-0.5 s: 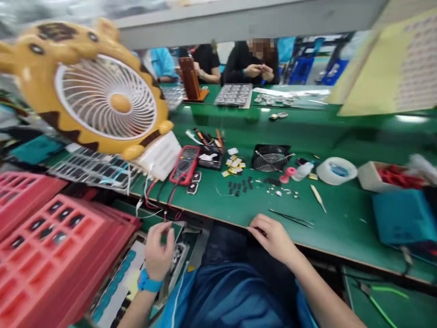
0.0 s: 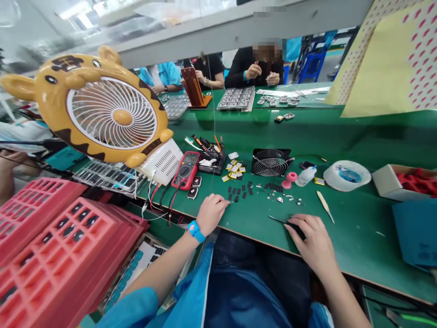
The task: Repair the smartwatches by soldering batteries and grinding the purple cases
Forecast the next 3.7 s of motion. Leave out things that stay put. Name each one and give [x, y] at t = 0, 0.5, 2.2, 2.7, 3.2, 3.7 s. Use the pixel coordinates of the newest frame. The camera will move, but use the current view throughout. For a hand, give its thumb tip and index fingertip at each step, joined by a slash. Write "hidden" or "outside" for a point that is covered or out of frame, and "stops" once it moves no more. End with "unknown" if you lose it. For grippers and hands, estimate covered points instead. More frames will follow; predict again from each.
silver-rimmed black watch case: [197, 181] [197, 181] [197, 181] [197, 181] [199, 184] [207, 192]
left hand: [225, 204]/[230, 203] [224, 205]/[227, 201] [234, 221]/[233, 219] [219, 222]/[220, 219] [189, 212]/[188, 200] [193, 208]/[192, 196]

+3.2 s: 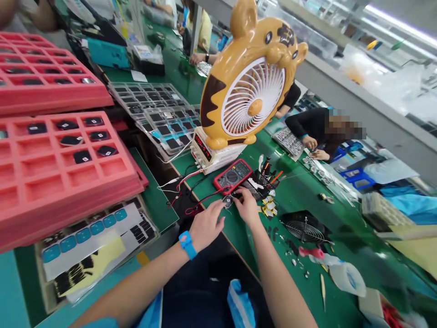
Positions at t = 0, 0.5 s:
silver-rimmed black watch case: [238, 195] [241, 208]
right hand: [235, 197]/[233, 195] [238, 208]/[238, 205]

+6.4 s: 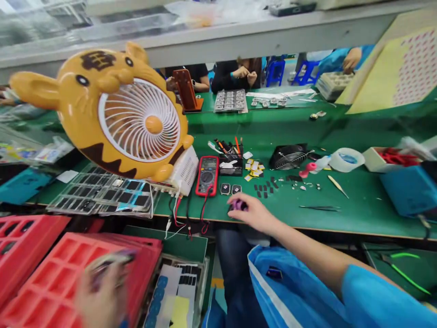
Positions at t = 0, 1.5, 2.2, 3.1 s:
purple watch case: [106, 269] [222, 201] [250, 194] [228, 196]
purple watch case: [238, 206] [259, 189] [277, 206] [276, 207]
left hand: [149, 243]/[152, 237] [222, 202]/[221, 197] [257, 193]/[257, 193] [230, 194]/[228, 187]
right hand: [228, 216]/[227, 208] [260, 190]/[253, 187] [279, 209]/[269, 199] [281, 213]/[273, 209]

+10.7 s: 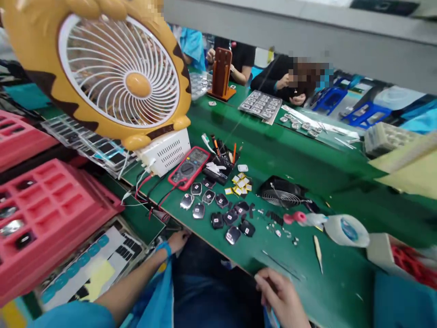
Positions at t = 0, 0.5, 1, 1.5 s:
right hand: [256, 280]/[257, 294] [273, 290]/[271, 303] unknown

